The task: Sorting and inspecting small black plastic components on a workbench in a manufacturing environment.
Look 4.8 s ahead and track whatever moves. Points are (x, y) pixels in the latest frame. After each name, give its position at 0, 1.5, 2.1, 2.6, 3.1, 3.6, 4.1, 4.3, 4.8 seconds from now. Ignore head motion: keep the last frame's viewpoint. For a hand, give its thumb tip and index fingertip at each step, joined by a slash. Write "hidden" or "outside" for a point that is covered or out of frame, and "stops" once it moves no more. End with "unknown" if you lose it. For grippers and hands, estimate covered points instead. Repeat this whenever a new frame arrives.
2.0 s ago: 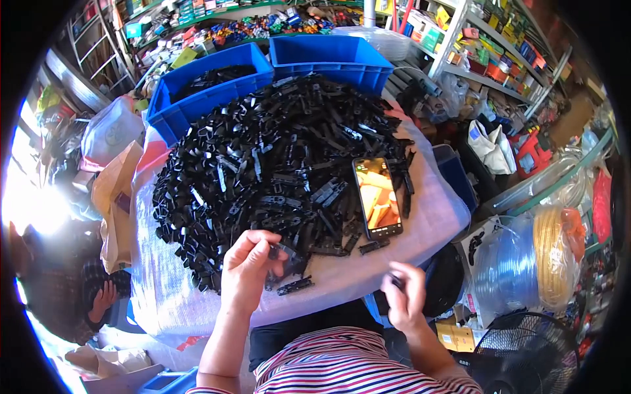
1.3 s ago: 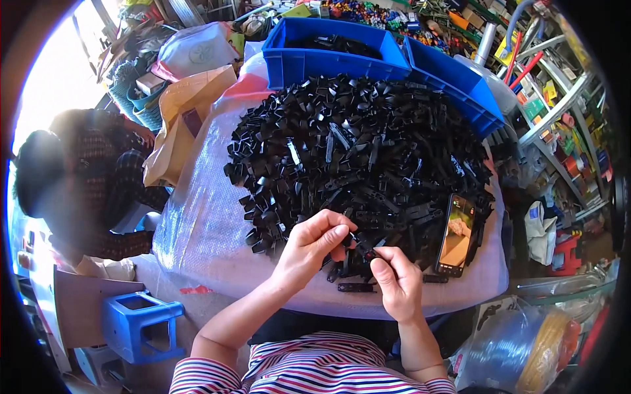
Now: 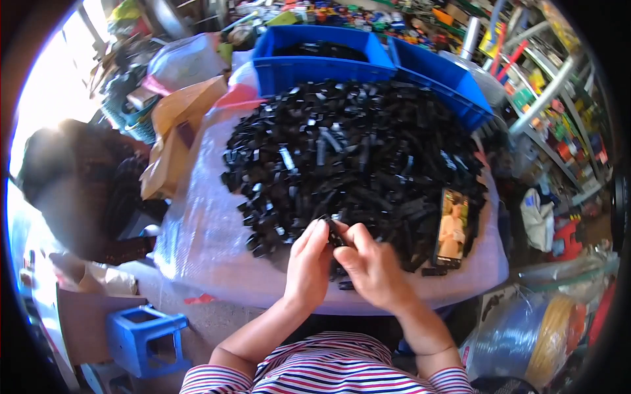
assembled black plastic clip: hidden (306, 191) (314, 194) (310, 199) (290, 217) (312, 229) (315, 241) (287, 241) (249, 183)
long black plastic piece: (336, 237) (337, 210) (362, 204) (358, 207) (350, 243) (356, 245) (340, 232) (303, 235) hidden
small black clip cap: hidden hidden hidden hidden (325, 226) (344, 234) hidden hidden hidden
left hand: (320, 225)/(335, 220) (323, 186)/(330, 195) (329, 188)/(338, 195) (325, 194)/(331, 201) (315, 212)/(318, 218) (340, 223)/(339, 227) (340, 234)/(347, 232) (283, 222)/(296, 216) (252, 183)/(246, 174)
right hand: (345, 243)/(347, 240) (337, 223)/(345, 200) (354, 214)/(364, 195) (357, 221)/(365, 204) (354, 247)/(355, 239) (366, 253)/(368, 246) (351, 244)/(356, 243) (399, 190)/(403, 177) (403, 225)/(397, 209)

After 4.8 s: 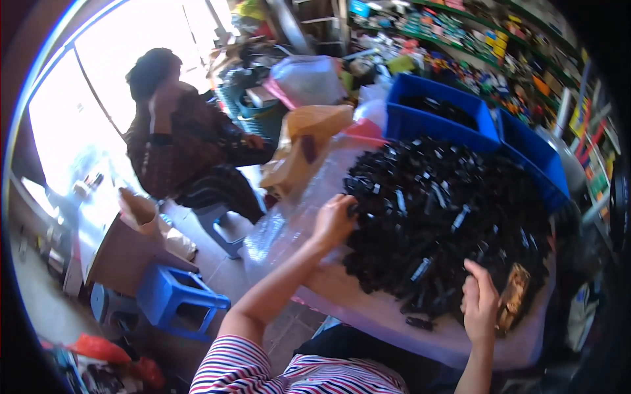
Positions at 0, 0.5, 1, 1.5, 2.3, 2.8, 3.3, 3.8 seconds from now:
assembled black plastic clip: (352, 210) (357, 212) (350, 203) (414, 253) (416, 256) (403, 249) (404, 261) (400, 261)
long black plastic piece: hidden (457, 296) (444, 303) (449, 294) (454, 294) (448, 291) (442, 290) (439, 284)
left hand: (354, 211)/(352, 201) (363, 214)/(359, 205) (361, 207)/(357, 198) (430, 267)/(430, 254) (442, 262)/(441, 266) (431, 257)/(433, 260) (436, 271)/(435, 269) (433, 269)/(433, 267)
right hand: (471, 280)/(470, 265) (448, 293)/(453, 280) (435, 300)/(439, 289) (431, 291)/(443, 271) (445, 294)/(459, 276) (446, 293)/(447, 284) (440, 294)/(442, 292) (439, 293)/(440, 292)

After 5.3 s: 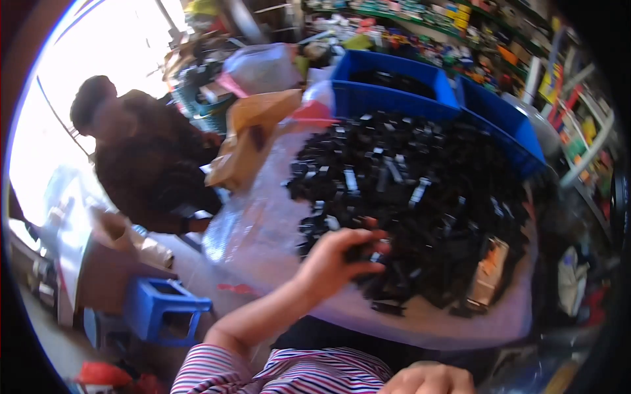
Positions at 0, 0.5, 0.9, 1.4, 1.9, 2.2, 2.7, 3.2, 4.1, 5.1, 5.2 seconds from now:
assembled black plastic clip: (357, 253) (399, 48) hidden hidden hidden hidden hidden hidden hidden hidden hidden
long black plastic piece: hidden hidden hidden hidden (421, 260) (415, 277) (397, 270) (393, 269) (303, 209) (304, 215) (304, 216)
small black clip cap: hidden hidden hidden hidden hidden (358, 227) (382, 247) (384, 254) hidden hidden hidden
left hand: (373, 235)/(384, 227) (399, 47)/(386, 47) (347, 167)/(352, 161) (340, 209)/(346, 200) (335, 239)/(341, 228) (353, 231)/(362, 219) (375, 238)/(380, 237) (379, 246)/(385, 247) (290, 198)/(307, 191) (314, 215)/(313, 206) (314, 217)/(313, 207)
right hand: outside (462, 384)/(463, 377) (451, 226)/(454, 214) (396, 217)/(396, 209) (414, 269)/(429, 256) (401, 283)/(410, 272) (393, 278)/(397, 267) (397, 278)/(398, 273) (432, 239)/(438, 228) (422, 277)/(423, 266) (423, 279)/(424, 266)

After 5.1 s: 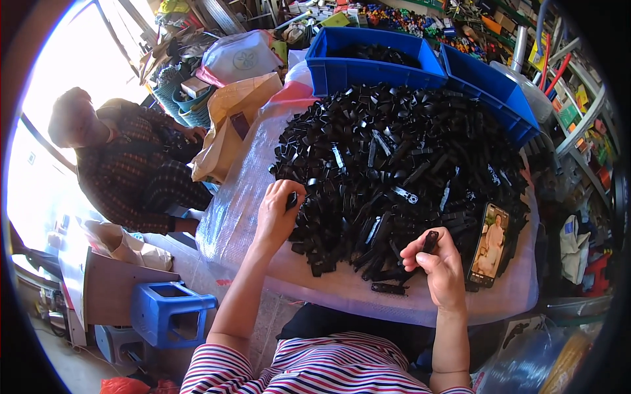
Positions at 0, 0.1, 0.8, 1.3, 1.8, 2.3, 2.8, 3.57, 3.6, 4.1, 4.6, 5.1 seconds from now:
long black plastic piece: (291, 201) (291, 202) (326, 225) (352, 246) (346, 230) (353, 249) (281, 200) (301, 195) (314, 199) (350, 224) (340, 243) (306, 202)
long black plastic piece: (430, 243) (430, 246) (389, 256) (392, 258) (396, 257) (385, 257) (292, 228) hidden hidden hidden hidden hidden
long black plastic piece: hidden hidden hidden hidden hidden hidden hidden (405, 226) (405, 237) (393, 249) (374, 240) (314, 198)
left hand: (301, 199)/(299, 191) (302, 201)/(300, 191) (351, 225)/(357, 222) (376, 241)/(378, 229) (376, 230)/(379, 228) (380, 243)/(382, 238) (288, 200)/(297, 193) (318, 195)/(317, 192) (336, 200)/(334, 197) (382, 228)/(379, 224) (374, 241)/(377, 231) (305, 172)/(316, 167)
right hand: (421, 255)/(421, 243) (422, 256)/(421, 243) (377, 262)/(390, 229) (389, 259)/(392, 241) (395, 266)/(399, 254) (389, 258)/(388, 258) (445, 200)/(454, 200) (412, 234)/(421, 221) (407, 243)/(415, 227) (399, 259)/(404, 252) (380, 246)/(384, 248) (433, 192)/(438, 171)

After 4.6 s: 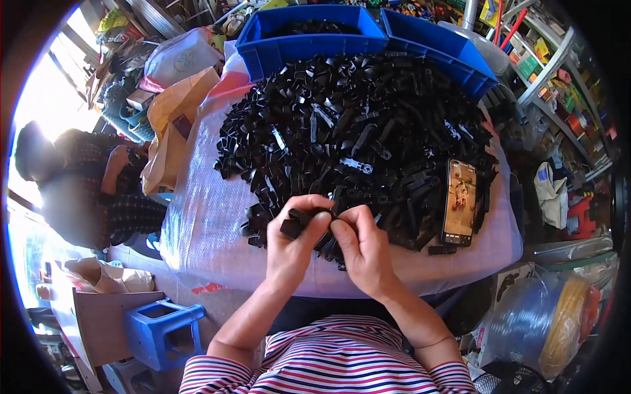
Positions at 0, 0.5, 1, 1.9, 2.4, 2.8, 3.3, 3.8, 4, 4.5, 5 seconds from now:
long black plastic piece: (292, 227) (251, 191) hidden hidden hidden hidden hidden hidden hidden hidden hidden
long black plastic piece: (327, 217) (259, 184) hidden hidden hidden hidden hidden hidden hidden hidden hidden
long black plastic piece: hidden hidden (431, 230) (351, 234) (360, 232) (363, 214) (355, 225) (344, 225) (342, 221) (352, 223) (353, 227)
left hand: (326, 217)/(329, 207) (244, 160)/(256, 152) (230, 113)/(225, 109) (338, 229)/(341, 203) (341, 206)/(352, 213) (324, 197)/(336, 197) (332, 207)/(343, 206) (332, 214)/(335, 208) (332, 214)/(337, 211) (312, 199)/(328, 198) (327, 210)/(337, 209)
right hand: (335, 222)/(341, 223) (386, 155)/(388, 133) (411, 234)/(433, 223) (337, 245)/(341, 215) (344, 235)/(356, 215) (367, 225)/(364, 208) (358, 233)/(362, 224) (350, 224)/(356, 227) (343, 226)/(351, 229) (351, 236)/(360, 225) (354, 234)/(363, 229)

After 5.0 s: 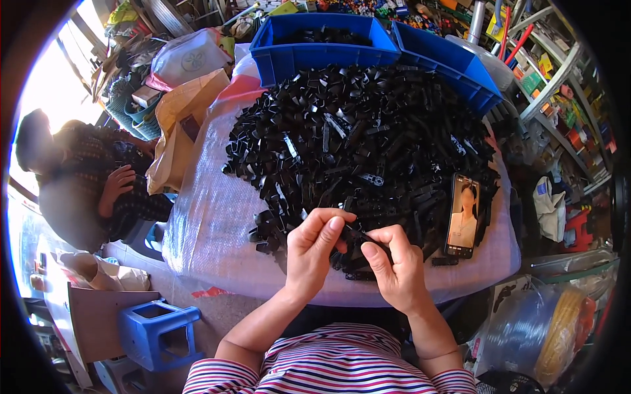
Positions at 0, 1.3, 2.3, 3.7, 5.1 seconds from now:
long black plastic piece: (365, 237) (252, 205) (277, 229) (319, 239) (225, 247)
long black plastic piece: hidden (388, 184) (368, 255) (367, 247) (235, 244)
left hand: (340, 220)/(349, 220) (272, 208)/(266, 201) (308, 236)/(311, 216) (352, 232)/(351, 233) (256, 242)/(254, 234)
right hand: (366, 245)/(374, 240) (396, 191)/(399, 182) (355, 263)/(359, 245) (368, 257)/(367, 256) (346, 241)/(343, 231)

